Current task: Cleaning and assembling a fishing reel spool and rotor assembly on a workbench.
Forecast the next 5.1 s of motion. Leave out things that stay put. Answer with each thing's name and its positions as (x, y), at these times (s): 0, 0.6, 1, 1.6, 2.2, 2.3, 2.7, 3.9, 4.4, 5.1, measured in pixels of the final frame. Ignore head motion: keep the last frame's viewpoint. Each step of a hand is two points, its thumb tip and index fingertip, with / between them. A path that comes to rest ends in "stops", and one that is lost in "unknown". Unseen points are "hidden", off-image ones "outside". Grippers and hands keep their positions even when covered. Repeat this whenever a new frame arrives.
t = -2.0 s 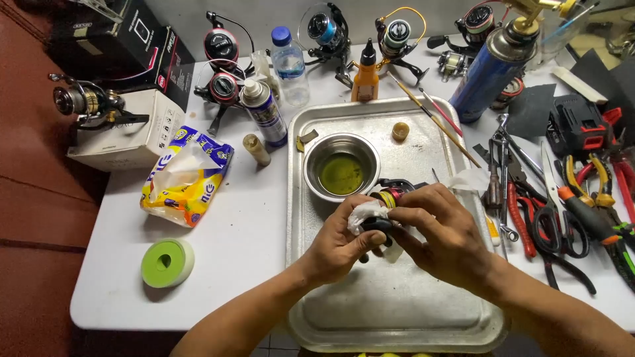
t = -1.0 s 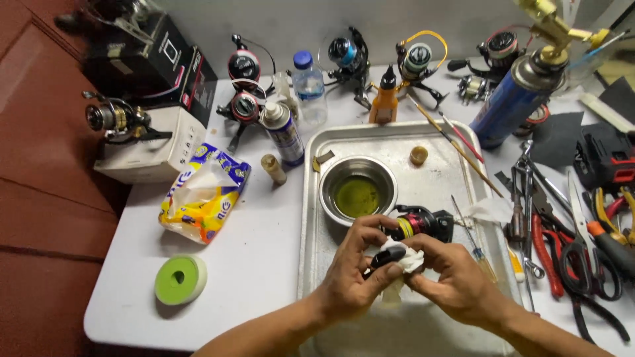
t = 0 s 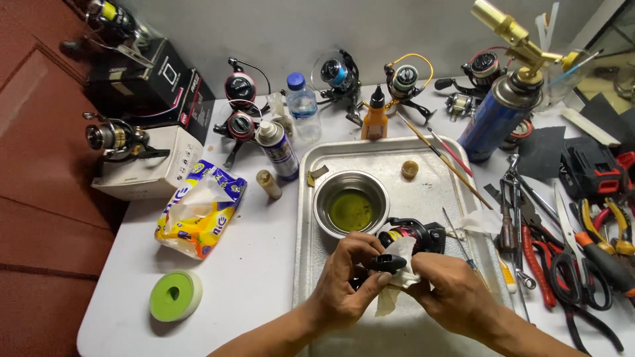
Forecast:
black reel handle with knob: (385, 264) (363, 260) (354, 266) (355, 283) (357, 282) (358, 281) (362, 282) (364, 281) (364, 281) (377, 263)
crumpled white tissue: (397, 270) (424, 260) (426, 272) (390, 278) (405, 284) (408, 287) (430, 312) (419, 286) (414, 300) (429, 273)
left hand: (387, 274)/(375, 257) (376, 271)/(372, 251) (384, 274)/(374, 246) (387, 281)/(382, 275) (388, 284)/(380, 278) (391, 284)/(378, 279) (388, 281)/(386, 276) (393, 282)/(387, 281) (395, 287)/(386, 284) (388, 280)/(396, 246)
right hand: (402, 281)/(418, 285) (430, 251)/(413, 244) (435, 260)/(416, 259) (401, 289)/(390, 270) (397, 293)/(400, 283) (401, 290)/(407, 290) (404, 284)/(395, 271) (390, 298)/(390, 273) (400, 291)/(397, 284) (411, 273)/(411, 263)

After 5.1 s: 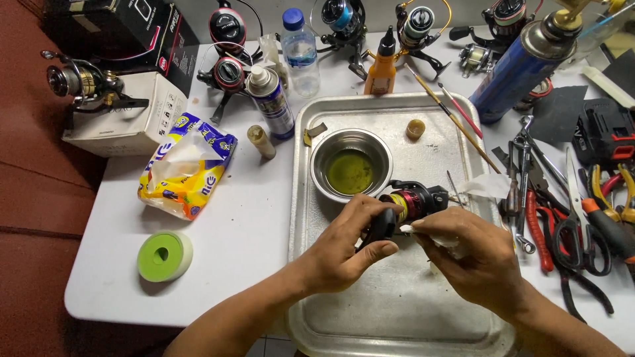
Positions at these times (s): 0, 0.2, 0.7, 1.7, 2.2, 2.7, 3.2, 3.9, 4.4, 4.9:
crumpled white tissue: (437, 238) (439, 249) (426, 255) (425, 239) (414, 245) (426, 247) (413, 248) (408, 254) (404, 258) (429, 260)
left hand: (392, 245)/(401, 209) (400, 253)/(398, 213) (404, 256)/(400, 212) (402, 253)/(394, 213) (402, 262)/(400, 228) (403, 258)/(393, 213) (401, 263)/(397, 231) (399, 257)/(397, 232) (403, 270)/(396, 243) (399, 245)/(404, 221)
right hand: (417, 238)/(418, 228) (419, 245)/(419, 237) (410, 255)/(408, 240) (404, 243)/(409, 221) (414, 246)/(407, 234) (404, 242)/(403, 225) (410, 249)/(404, 234) (406, 248)/(398, 230) (405, 253)/(404, 243) (406, 248)/(403, 224)

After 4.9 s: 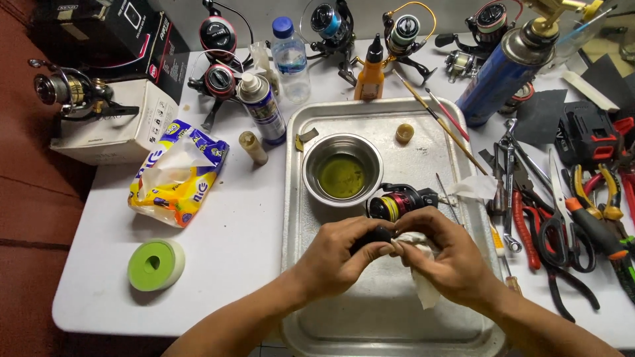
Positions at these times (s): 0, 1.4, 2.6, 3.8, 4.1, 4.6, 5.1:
black reel handle with knob: (373, 238) (360, 266) (363, 247) (374, 272) (389, 263) (380, 219) (382, 222)
crumpled white tissue: (421, 263) hidden (441, 266) (417, 268) (422, 263) (430, 252) (446, 254)
left hand: (390, 249)/(396, 225) (382, 240)/(372, 236) (366, 229)/(370, 226) (375, 240)/(397, 245) (377, 254)/(403, 241) (379, 237)/(391, 207) (381, 241)/(393, 214)
right hand: (398, 251)/(394, 228) (402, 256)/(394, 245) (413, 244)/(411, 242) (382, 281)/(380, 251) (403, 272)/(402, 246) (410, 264)/(425, 195) (439, 242)/(443, 197)

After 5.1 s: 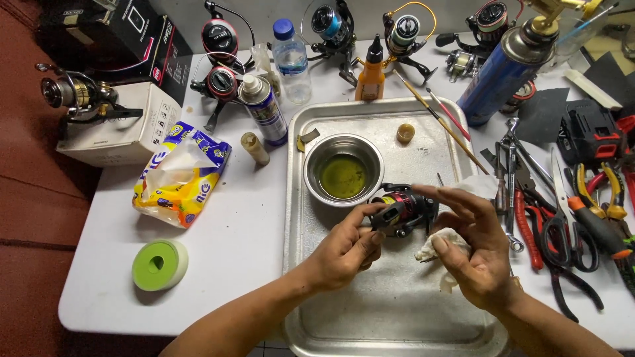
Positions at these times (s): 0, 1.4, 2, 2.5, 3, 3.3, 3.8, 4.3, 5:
crumpled white tissue: (444, 251) (451, 258) (454, 261) (451, 257) (447, 259) (463, 275) (444, 257) (456, 264) (443, 259)
left hand: (380, 239)/(392, 212) (384, 244)/(398, 220) (382, 239)/(396, 205) (383, 243)/(396, 214) (379, 236)/(393, 209) (377, 233)/(385, 196) (379, 237)/(396, 206) (374, 234)/(381, 207) (380, 243)/(387, 224)
right hand: (438, 239)/(441, 194) (460, 226)/(448, 201) (462, 228)/(437, 234) (456, 228)/(429, 216) (454, 228)/(427, 207) (465, 238)/(443, 263) (459, 230)/(427, 200) (472, 226)/(428, 234) (455, 228)/(424, 207)

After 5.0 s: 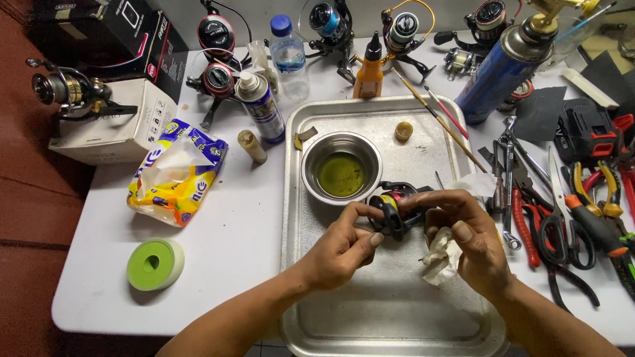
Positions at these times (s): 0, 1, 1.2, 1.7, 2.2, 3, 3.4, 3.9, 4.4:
black reel handle with knob: (389, 222) (383, 214) (383, 215) (375, 212) (377, 210) stops
crumpled white tissue: (442, 257) (452, 259) (449, 260) (462, 286) (447, 257) (447, 261) (440, 259) (449, 262) (441, 260)
left hand: (379, 242)/(385, 223) (374, 231)/(383, 213) (376, 232)/(394, 207) (370, 224)/(371, 182) (373, 228)/(380, 203) (372, 227)/(379, 203) (371, 228)/(385, 197) (374, 229)/(383, 202) (374, 228)/(380, 206)
right hand: (454, 226)/(423, 206) (473, 217)/(427, 211) (472, 225)/(422, 204) (478, 252)/(404, 250) (474, 216)/(420, 222) (463, 224)/(413, 221) (463, 231)/(421, 197) (466, 225)/(420, 229) (465, 232)/(424, 194)

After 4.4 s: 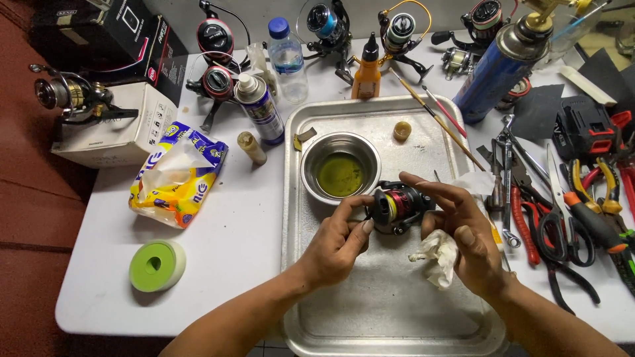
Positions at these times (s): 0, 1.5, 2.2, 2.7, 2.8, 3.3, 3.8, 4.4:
crumpled white tissue: (437, 257) (454, 265) (441, 257) (457, 269) (447, 268) (436, 257) (459, 278) (435, 257)
left hand: (372, 227)/(378, 205) (372, 228)/(373, 191) (371, 230)/(390, 209) (364, 226)/(374, 191) (363, 227)/(373, 197) (367, 229)/(379, 206) (371, 227)/(373, 190) (372, 230)/(382, 196)
right hand: (459, 229)/(420, 192) (472, 229)/(423, 230) (472, 225)/(418, 193) (471, 225)/(432, 244) (466, 226)/(418, 236) (469, 232)/(422, 186) (471, 242)/(420, 255) (461, 228)/(421, 187)

